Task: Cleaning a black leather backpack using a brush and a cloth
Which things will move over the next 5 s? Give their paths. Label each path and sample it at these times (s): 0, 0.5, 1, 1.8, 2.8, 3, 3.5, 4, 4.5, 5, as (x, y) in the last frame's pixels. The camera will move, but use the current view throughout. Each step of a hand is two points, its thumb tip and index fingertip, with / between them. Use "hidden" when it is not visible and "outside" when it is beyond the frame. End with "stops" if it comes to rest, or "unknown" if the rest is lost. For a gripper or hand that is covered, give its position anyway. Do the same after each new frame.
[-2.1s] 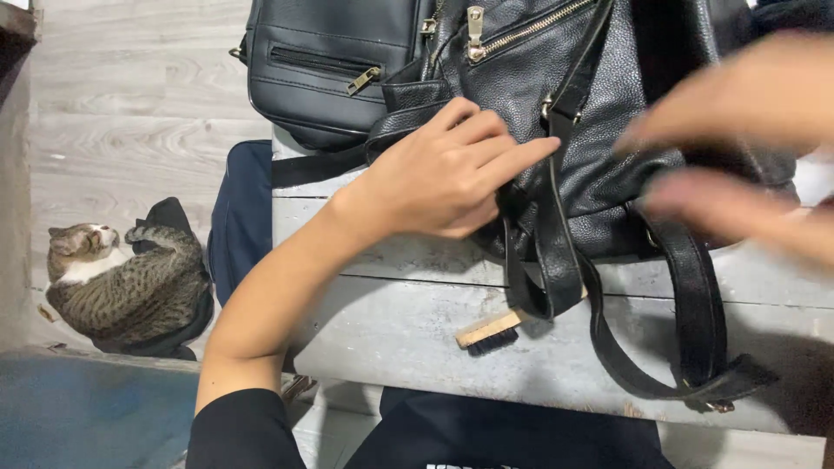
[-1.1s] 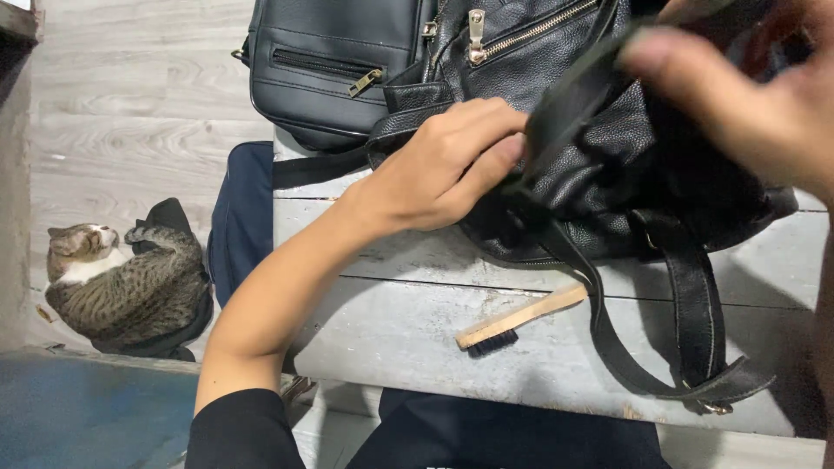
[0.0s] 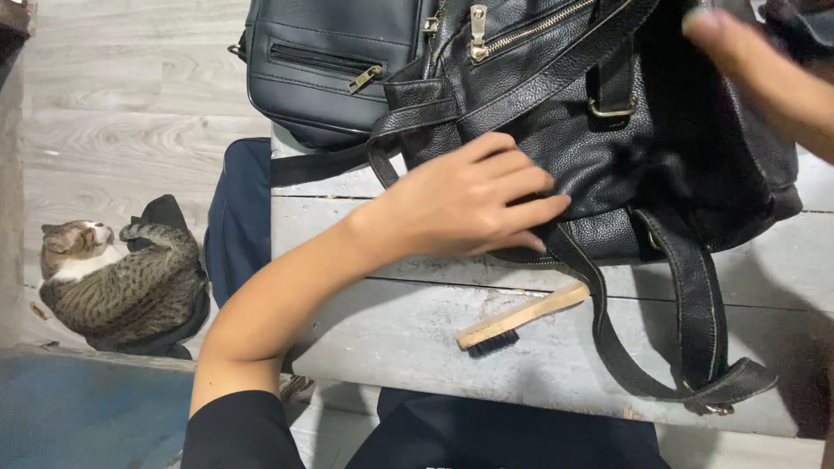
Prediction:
black leather backpack: (597, 117) (598, 117) (576, 119) (592, 113) (593, 112) (594, 110) (591, 110) (574, 113) (562, 114) (571, 111)
wooden brush with black bristles: (523, 319) (523, 319) (489, 330) (553, 168) (536, 168) (536, 167) (534, 167) (543, 159) (526, 172) (527, 171)
left hand: (551, 229)/(557, 193) (535, 171)/(528, 174) (530, 167)/(529, 177) (492, 196)/(521, 186) (495, 180)/(517, 192) (495, 182)/(517, 190) (497, 178)/(517, 189) (515, 136)/(540, 146) (483, 90)/(550, 147) (504, 104)/(556, 148)
right hand: (690, 35)/(671, 42) (557, 198)/(572, 154) (508, 315)/(507, 311) (554, 197)/(544, 148) (566, 171)/(527, 132) (569, 171)/(528, 132) (579, 165)/(525, 135) (571, 147)/(530, 137) (555, 156)/(515, 146) (560, 163)/(518, 150)

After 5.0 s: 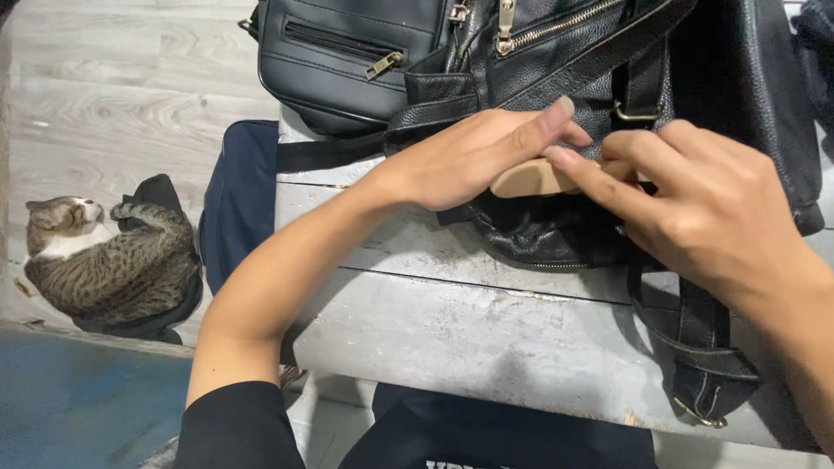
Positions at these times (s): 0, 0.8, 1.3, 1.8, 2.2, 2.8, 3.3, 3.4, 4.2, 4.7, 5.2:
black leather backpack: (622, 117) (633, 109) stops
wooden brush with black bristles: (558, 176) (559, 163) (557, 172) (597, 177) (563, 186) (558, 180) (587, 174) (618, 180) (579, 183) (607, 184) (607, 190)
left hand: (560, 107)/(592, 153) (569, 103)/(600, 176) (564, 97)/(590, 173) (574, 101)/(591, 166) (573, 101)/(604, 162) (565, 95)/(605, 158) (571, 105)/(605, 162) (574, 105)/(601, 154) (576, 103)/(605, 154) (579, 104)/(606, 150) (583, 113)/(602, 148)
right hand: (593, 169)/(552, 153) (610, 153)/(573, 138) (603, 167)/(561, 152) (643, 162)/(591, 154) (608, 167)/(557, 154) (603, 168)/(554, 146) (632, 161)/(590, 142) (674, 155)/(604, 146) (633, 162)/(586, 154) (660, 162)/(598, 147) (652, 174)/(594, 157)

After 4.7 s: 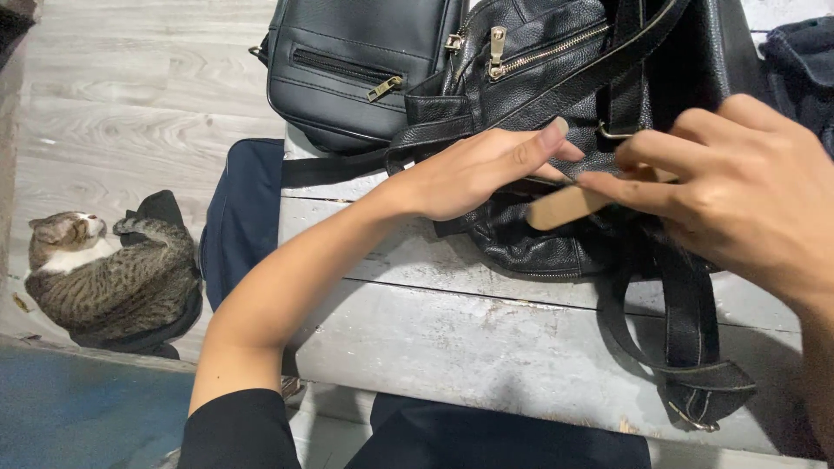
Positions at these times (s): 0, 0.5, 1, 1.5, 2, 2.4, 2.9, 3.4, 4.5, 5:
wooden brush with black bristles: (589, 199) (589, 204) (554, 189) (585, 172) (555, 167) (643, 195) (633, 146) (647, 121) (552, 182) (586, 162)
left hand: (555, 127)/(586, 168) (559, 135)/(582, 166) (564, 138)/(584, 173) (534, 136)/(563, 115) (510, 147)/(530, 148) (542, 205)/(540, 160) (545, 163)/(510, 178) (551, 209)/(549, 208) (533, 166)/(566, 178) (534, 169)/(567, 186)
right hand: (636, 179)/(579, 166) (629, 190)/(576, 174) (603, 164)/(568, 163) (654, 150)/(590, 147) (601, 171)/(560, 151) (682, 205)/(650, 176) (600, 245)/(695, 215) (621, 216)/(679, 203) (611, 164)/(553, 175) (653, 154)/(597, 156)

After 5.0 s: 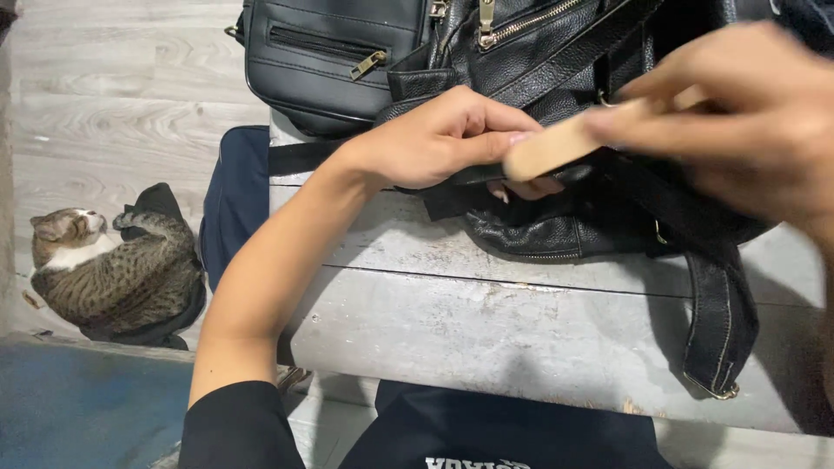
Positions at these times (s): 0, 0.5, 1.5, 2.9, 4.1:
wooden brush with black bristles: (586, 133) (574, 178) (539, 182) (516, 299) (529, 282)
dark blue cloth: (808, 20) (808, 20) (808, 20) (808, 20) outside
left hand: (529, 141)/(566, 159) (528, 141)/(559, 149) (534, 141)/(555, 169) (599, 214)/(604, 206) (518, 171)/(552, 142)
right hand: (660, 121)/(598, 125) (647, 148)/(577, 156) (593, 178)/(547, 161) (571, 300)/(557, 295) (738, 23)/outside

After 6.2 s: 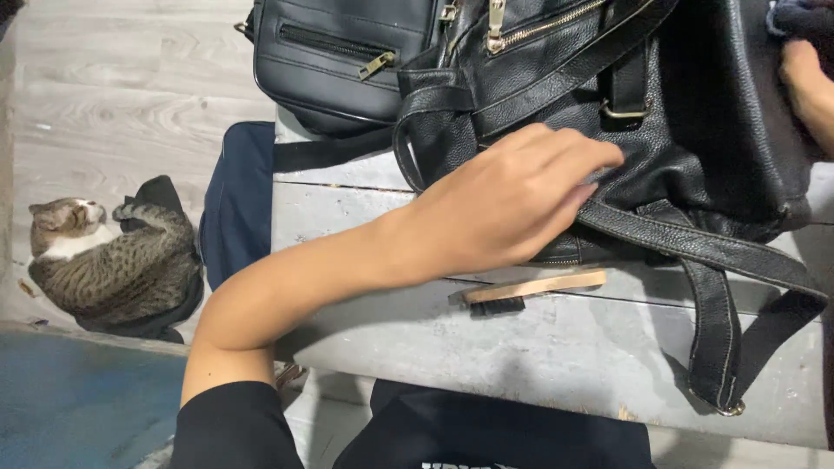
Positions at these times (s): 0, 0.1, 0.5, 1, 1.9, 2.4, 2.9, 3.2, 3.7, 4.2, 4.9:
wooden brush with black bristles: (534, 288) (534, 288) (534, 288) (553, 285) (597, 215) (601, 196) (608, 191) (613, 186) (600, 194) (585, 213) (722, 141)
dark blue cloth: hidden (797, 26) outside stops
left hand: (584, 190)/(613, 159) (578, 186)/(611, 175) (619, 231)/(606, 190) (552, 181)/(533, 181) (537, 158)/(579, 145) (520, 180)/(569, 183) (554, 185)/(569, 216) (552, 182)/(566, 209) (550, 182)/(567, 205) (547, 173)/(567, 188) (526, 194)/(534, 199)

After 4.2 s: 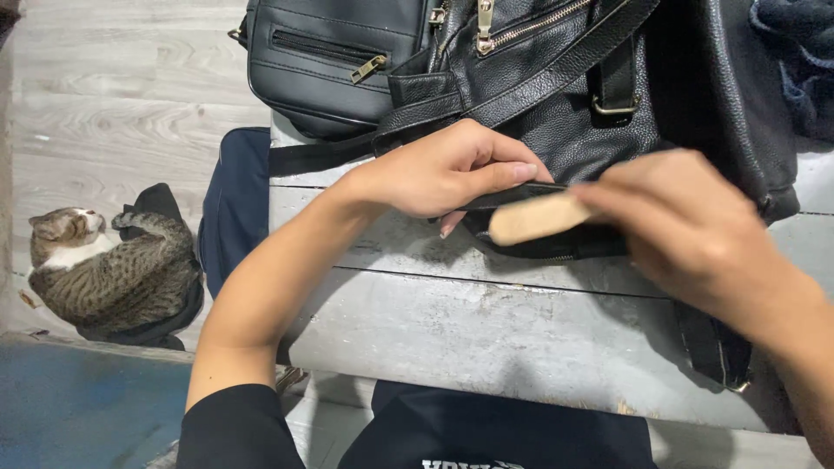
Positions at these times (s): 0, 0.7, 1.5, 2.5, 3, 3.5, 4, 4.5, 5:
wooden brush with black bristles: (566, 211) (695, 137) (609, 239) (552, 235) (555, 237) (563, 232) (581, 212) (600, 196) (572, 221)
left hand: (528, 173)/(551, 187) (510, 194)/(518, 198) (538, 225)/(530, 240) (501, 232)/(553, 211) (505, 233)/(551, 221) (501, 228)/(550, 214) (500, 228)/(545, 220) (496, 224)/(547, 223) (497, 226)/(548, 212)
right hand: (629, 203)/(583, 189) (674, 197)/(675, 180) (580, 236)/(630, 217) (577, 223)/(560, 203) (582, 229)/(561, 207) (588, 228)/(570, 200) (613, 204)/(593, 183) (627, 184)/(616, 170) (605, 211)/(580, 189)

